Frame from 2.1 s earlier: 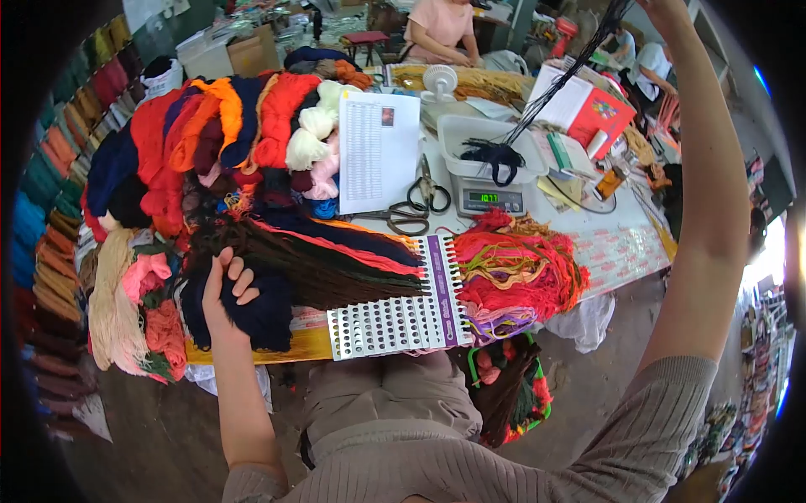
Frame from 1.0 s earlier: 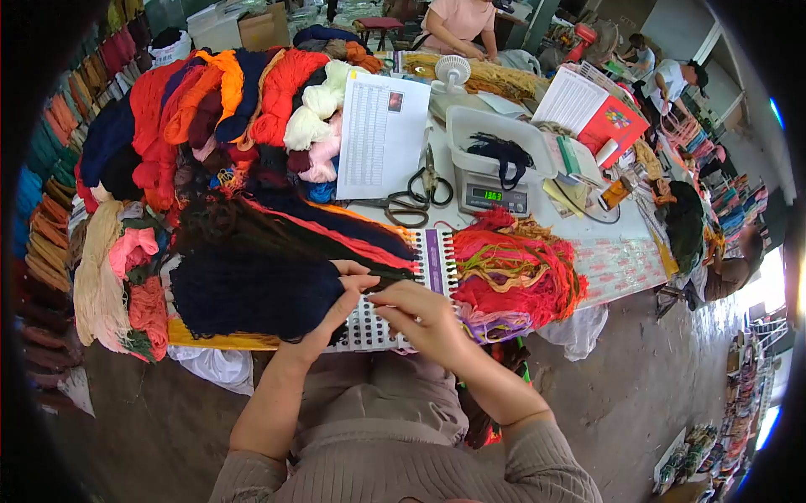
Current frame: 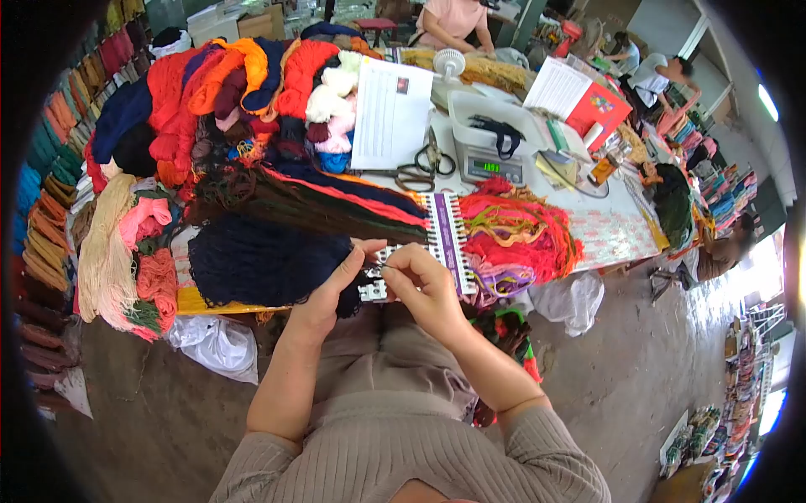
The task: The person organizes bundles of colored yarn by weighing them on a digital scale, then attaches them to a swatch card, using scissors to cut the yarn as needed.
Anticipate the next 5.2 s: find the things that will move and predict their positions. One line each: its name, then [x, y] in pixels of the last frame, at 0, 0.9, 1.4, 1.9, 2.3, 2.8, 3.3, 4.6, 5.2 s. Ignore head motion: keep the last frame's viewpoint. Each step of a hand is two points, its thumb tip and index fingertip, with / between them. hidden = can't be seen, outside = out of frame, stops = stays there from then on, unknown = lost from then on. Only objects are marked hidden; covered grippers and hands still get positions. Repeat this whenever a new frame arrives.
large navy yarn skein: [271, 262] [270, 243] [217, 224] [246, 202] [265, 198] [288, 185] [320, 196] [325, 191] [349, 195]
small navy yarn bundle: [500, 130] [500, 130] [500, 130] [500, 130] [500, 130] [500, 130] [500, 130] [500, 130] [484, 138]
left hand: [360, 249]/[381, 247] [356, 223]/[377, 233] [113, 181]/[117, 166] [264, 181]/[276, 184] [267, 179]/[279, 183] [316, 182]/[340, 195] [384, 201]/[398, 199] [324, 174]/[360, 172] [445, 156]/[452, 172]
right hand: [388, 273]/[390, 272] [389, 259]/[389, 266] [629, 205]/[622, 205] [592, 14]/[582, 16] [609, 11]/[602, 14] [514, 150]/[515, 145] [382, 231]/[381, 221] [510, 155]/[515, 152] [462, 163]/[457, 168]

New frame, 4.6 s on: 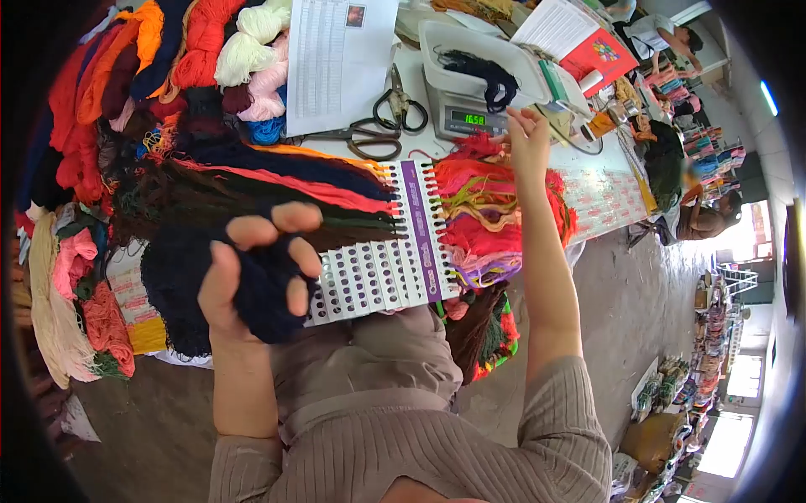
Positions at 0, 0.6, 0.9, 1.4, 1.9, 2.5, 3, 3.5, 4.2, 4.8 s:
large navy yarn skein: [220, 287] [273, 227] [262, 241] [253, 242] [254, 244] [257, 238] [250, 246] [213, 265] [205, 278] [218, 278]
small navy yarn bundle: [485, 73] [486, 95] [439, 112] [436, 107] [437, 108] [439, 109] [434, 106] [420, 215] [345, 261] hidden
left hand: [212, 244]/[271, 229] [424, 137]/[434, 158] [421, 146]/[420, 167] [411, 145]/[421, 150] [414, 146]/[421, 161] [400, 136]/[409, 154] [373, 126]/[397, 161] [229, 148]/[303, 108] [225, 156]/[327, 129] [326, 207]/[395, 180]
right hand: [510, 118]/[517, 113] [451, 148]/[442, 154] [435, 168]/[421, 176] [435, 166]/[419, 174] [430, 171]/[422, 183] [446, 166]/[430, 180] [464, 162]/[445, 178] [516, 162]/[493, 177] [415, 240]/[408, 211] [359, 228]/[353, 217]

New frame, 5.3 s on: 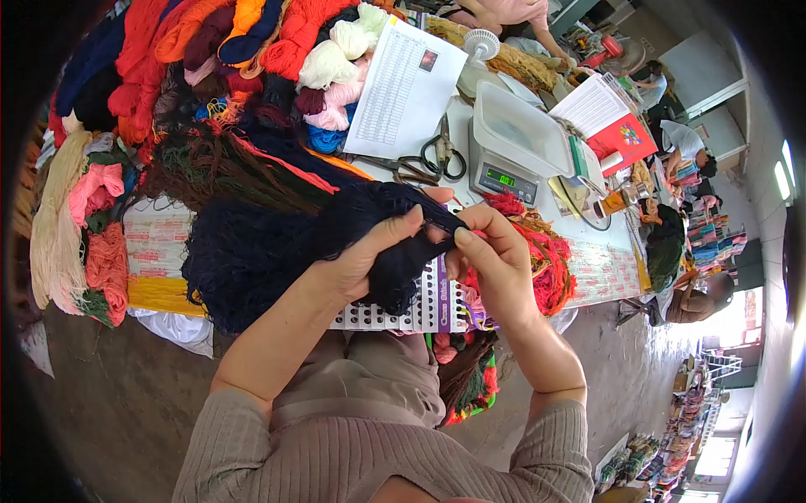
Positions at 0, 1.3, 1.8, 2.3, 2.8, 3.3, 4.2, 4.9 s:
large navy yarn skein: [309, 245] [177, 193] [208, 222] [221, 219] [243, 217] [285, 248] [275, 248] [263, 251]
small navy yarn bundle: [435, 216] [544, 258] [582, 139] [583, 110] [526, 141] stops
left hand: [424, 210]/[443, 193] [51, 139]/[55, 130] [113, 173]/[139, 116] [126, 191]/[148, 178] [223, 227]/[285, 253] [395, 273]/[412, 262] [387, 253]/[418, 253] [347, 222]/[385, 229]
right hand: [461, 233]/[456, 233] [656, 258]/[649, 263] [727, 98]/[715, 94] [669, 67]/[657, 61] [522, 209]/[524, 193] [385, 297]/[384, 286] [386, 284]/[384, 279] [411, 274]/[402, 284]

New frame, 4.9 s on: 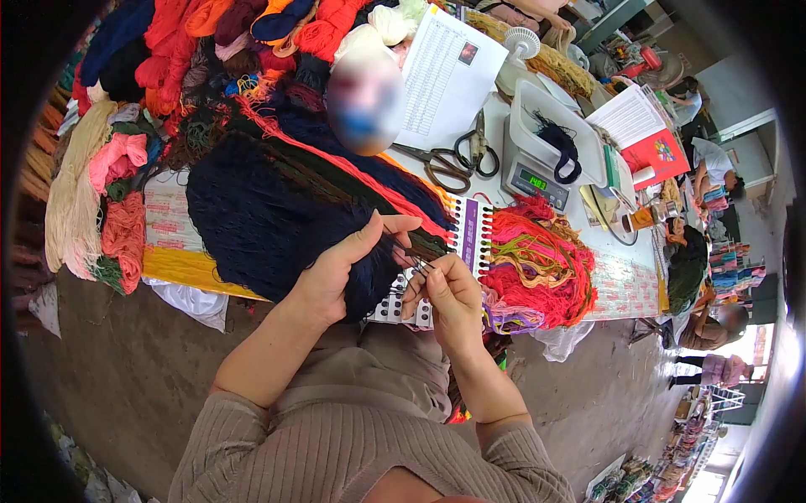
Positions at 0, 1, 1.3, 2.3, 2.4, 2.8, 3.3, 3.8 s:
large navy yarn skein: [283, 233] [241, 225] [237, 227] [266, 224] [269, 225] [269, 223] [225, 226] [227, 252]
small navy yarn bundle: [559, 145] [559, 145] [559, 145] [559, 145] [559, 145] [559, 145] [486, 195] [390, 184]
left hand: [373, 211]/[413, 221] [172, 204]/[182, 200] [169, 205]/[179, 195] [165, 216]/[190, 183] [162, 214]/[183, 196] [171, 205]/[196, 192] [224, 181]/[282, 157] [253, 201]/[356, 174]
right hand: [436, 271]/[425, 280] [710, 34]/[686, 19] unknown

